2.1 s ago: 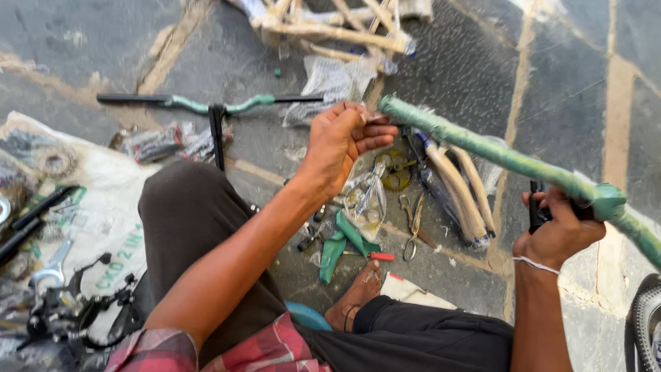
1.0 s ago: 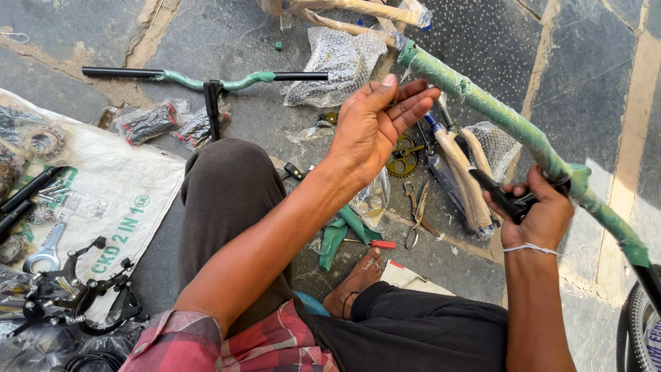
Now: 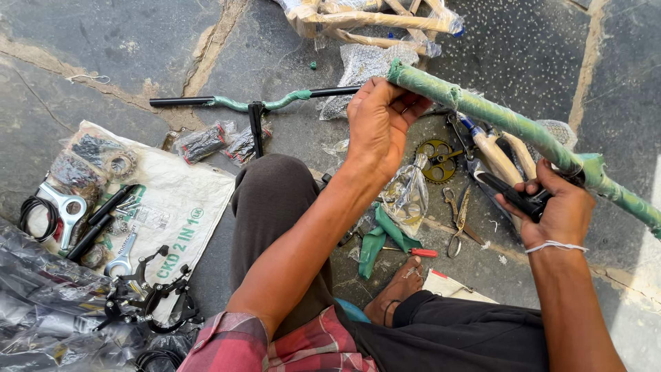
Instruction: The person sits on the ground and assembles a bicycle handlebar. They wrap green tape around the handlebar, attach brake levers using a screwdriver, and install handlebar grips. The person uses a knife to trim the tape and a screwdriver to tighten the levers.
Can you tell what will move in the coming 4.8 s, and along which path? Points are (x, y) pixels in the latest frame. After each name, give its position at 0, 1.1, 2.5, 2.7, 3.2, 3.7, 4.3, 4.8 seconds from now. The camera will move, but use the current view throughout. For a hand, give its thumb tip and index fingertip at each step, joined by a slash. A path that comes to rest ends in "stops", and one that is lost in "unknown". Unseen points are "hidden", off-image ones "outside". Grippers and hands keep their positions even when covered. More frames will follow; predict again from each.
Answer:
black handlebar with stem and green wrap: (580, 168) (625, 181) (567, 181) (564, 180) (591, 179) (619, 177) (587, 183) (549, 171)
clear plastic tape strip: (395, 81) hidden (414, 123) (412, 186) (419, 152) (466, 177) (435, 170) (441, 183)
left hand: (401, 76)/(404, 77) (447, 183)/(443, 185) (428, 130)/(427, 134) (428, 175)/(416, 175) (427, 149)/(428, 160) (448, 211)/(439, 215) (436, 191)/(433, 173) (461, 210)/(442, 217)
right hand: (546, 161)/(540, 159) (582, 185)/(590, 191) (523, 183)/(526, 184) (525, 187)/(529, 187) (541, 175)/(546, 176) (568, 172)/(574, 176) (541, 181)/(549, 185) (519, 179)/(524, 178)

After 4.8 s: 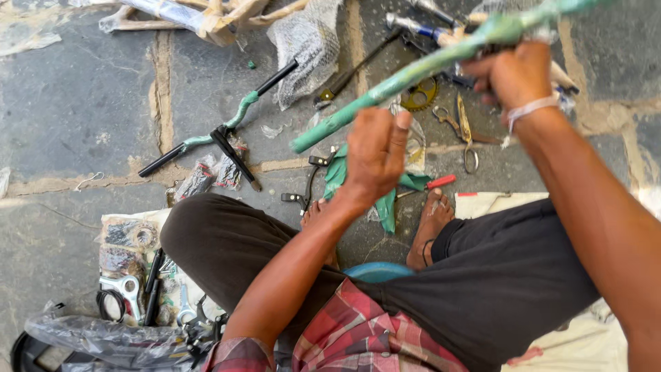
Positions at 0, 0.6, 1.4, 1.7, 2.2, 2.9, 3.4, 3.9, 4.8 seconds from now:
black handlebar with stem and green wrap: (498, 31) outside (584, 20) (588, 14) (597, 11) outside (596, 2) (573, 10) (570, 7)
clear plastic tape strip: (398, 107) (337, 120) (274, 134) stops
small torn green wrap piece: hidden hidden hidden hidden (406, 89) outside (398, 74) (450, 125) (330, 76)
wide torn green wrap piece: hidden hidden hidden hidden hidden outside (461, 36) (454, 89) (389, 89)
left hand: (411, 127)/(398, 143) (288, 78)/(297, 94) (408, 143)/(408, 121) (394, 127)/(392, 100) (379, 110)/(371, 94) (380, 117)/(360, 88) (366, 88)/(366, 71) (417, 144)/(424, 136) (399, 101)/(383, 72)
right hand: (471, 58)/(477, 54) (565, 26)/(569, 21) (552, 51)/(560, 45) (561, 42)/(570, 37) (561, 34)/(569, 31) (590, 2)/(587, 20) (557, 22)/(560, 23) (530, 41)/(533, 37) (540, 29)/(544, 20)

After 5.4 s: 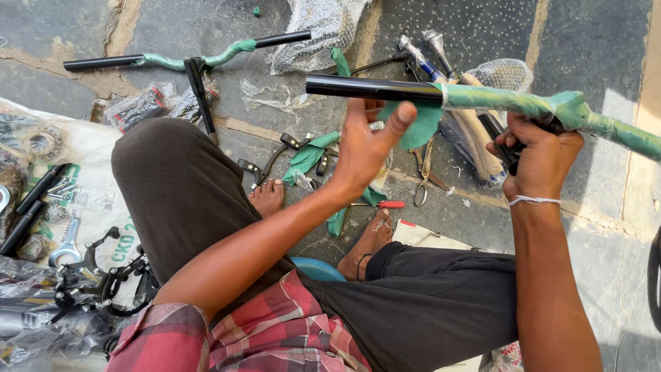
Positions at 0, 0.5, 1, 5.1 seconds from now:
black handlebar with stem and green wrap: (563, 111) (499, 140) (538, 109) (519, 224)
wide torn green wrap piece: (415, 122) (308, 35) hidden hidden
left hand: (412, 121)/(393, 110) (332, 28)/(335, 31) (358, 100)/(351, 98) (373, 180)/(374, 161)
right hand: (512, 110)/(515, 112) (474, 164)/(476, 145) (498, 117)/(498, 119) (554, 214)/(546, 219)

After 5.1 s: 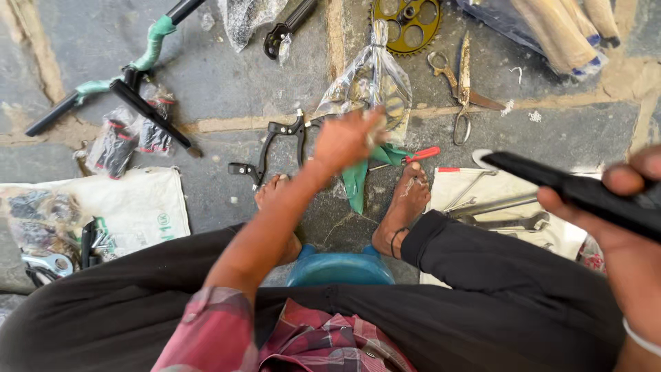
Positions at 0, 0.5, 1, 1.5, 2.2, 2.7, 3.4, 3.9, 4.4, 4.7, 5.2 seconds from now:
black handlebar with stem and green wrap: (609, 202) outside (641, 142) outside (643, 179) (611, 124) (582, 77) (616, 139) (653, 170) (635, 77) (318, 136)
folded green wrap scrap: (359, 176) (363, 162) (377, 152) (416, 163) (360, 230) (142, 213) hidden hidden hidden hidden hidden
long green wrap scrap: hidden (341, 183) (359, 186) (375, 184) (338, 235) hidden hidden hidden hidden hidden hidden
black brake lever: (294, 130) (294, 130) (294, 130) (294, 130) (294, 130) (294, 130) (294, 130) (269, 125) (188, 75) stops
black brake lever: hidden (328, 123) (328, 123) (328, 123) (328, 123) (328, 123) (328, 123) (308, 120) (221, 76) stops
black brake lever: hidden (331, 186) (331, 186) (331, 186) (331, 186) (331, 186) (331, 186) (309, 173) (263, 136) stops
left hand: (387, 137)/(383, 110) (347, 162)/(340, 149) (352, 157)/(356, 131) (395, 160)/(414, 143) (342, 224)/(355, 210) (118, 189)/(90, 164) (268, 173)/(287, 151) (316, 156)/(318, 123) (401, 177)/(409, 155) (453, 186)/(429, 140) (352, 110)/(311, 69)
right hand: outside outside outside/(660, 140) outside outside unknown

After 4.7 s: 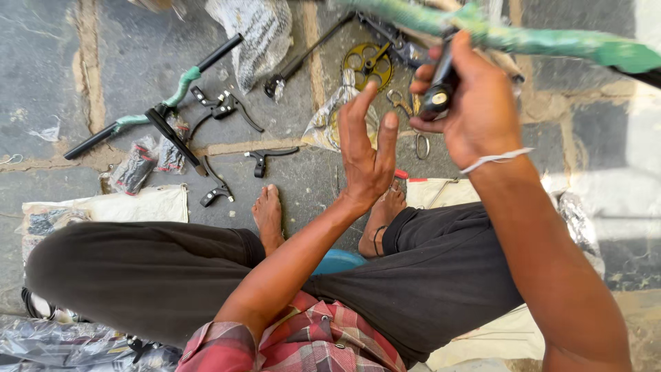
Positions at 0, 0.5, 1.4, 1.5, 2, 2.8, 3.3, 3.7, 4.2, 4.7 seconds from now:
black handlebar with stem and green wrap: (465, 26) (299, 91) (244, 157) (246, 158) (257, 162) (283, 147) (270, 151) (277, 151) (274, 150) (280, 143)
metal socket wrench: hidden hidden hidden hidden hidden (378, 183) (336, 180) (314, 143) (318, 127) (346, 142)
left hand: (391, 119)/(369, 86) (322, 84)/(296, 73) (234, 176)/(236, 154) (238, 175)/(241, 154) (241, 165)/(248, 156) (286, 147)/(287, 157) (278, 145)/(266, 154) (272, 135)/(282, 153) (282, 144)/(282, 150) (273, 127)/(282, 158)
right hand: (471, 39)/(438, 57) (340, 162)/(330, 139) (478, 245)/(484, 244) (481, 234)/(486, 233) (407, 213)/(414, 209) (378, 185)/(376, 172) (345, 188)/(348, 181) (294, 166)/(304, 160) (322, 147)/(315, 155) (331, 157)/(334, 148)

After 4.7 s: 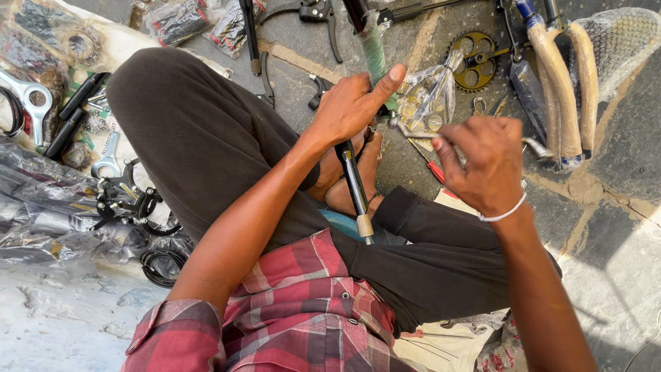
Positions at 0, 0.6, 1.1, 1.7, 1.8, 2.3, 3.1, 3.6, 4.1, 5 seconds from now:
black handlebar with stem and green wrap: (382, 95) (374, 86) (353, 80) (344, 79) (342, 79) (349, 77) (372, 98) (368, 97) (379, 106) (375, 106)
metal socket wrench: (465, 137) (404, 94) (383, 102) (372, 112) (374, 111) (388, 135) (416, 101) (411, 126) (479, 120) (385, 136)
left hand: (398, 77)/(366, 110) (370, 50)/(375, 85) (342, 45)/(356, 77) (327, 37)/(344, 70) (325, 40)/(341, 73) (331, 42)/(341, 70) (391, 93)/(388, 94) (383, 88)/(378, 87) (398, 93)/(393, 94) (392, 98)/(387, 98)
right hand: (437, 142)/(446, 136) (383, 99)/(387, 105) (362, 100)/(365, 111) (354, 106)/(354, 105) (350, 106)/(351, 108) (372, 131)/(382, 135) (426, 95)/(452, 80) (398, 113)/(405, 119) (427, 134)/(446, 119) (387, 137)/(380, 134)

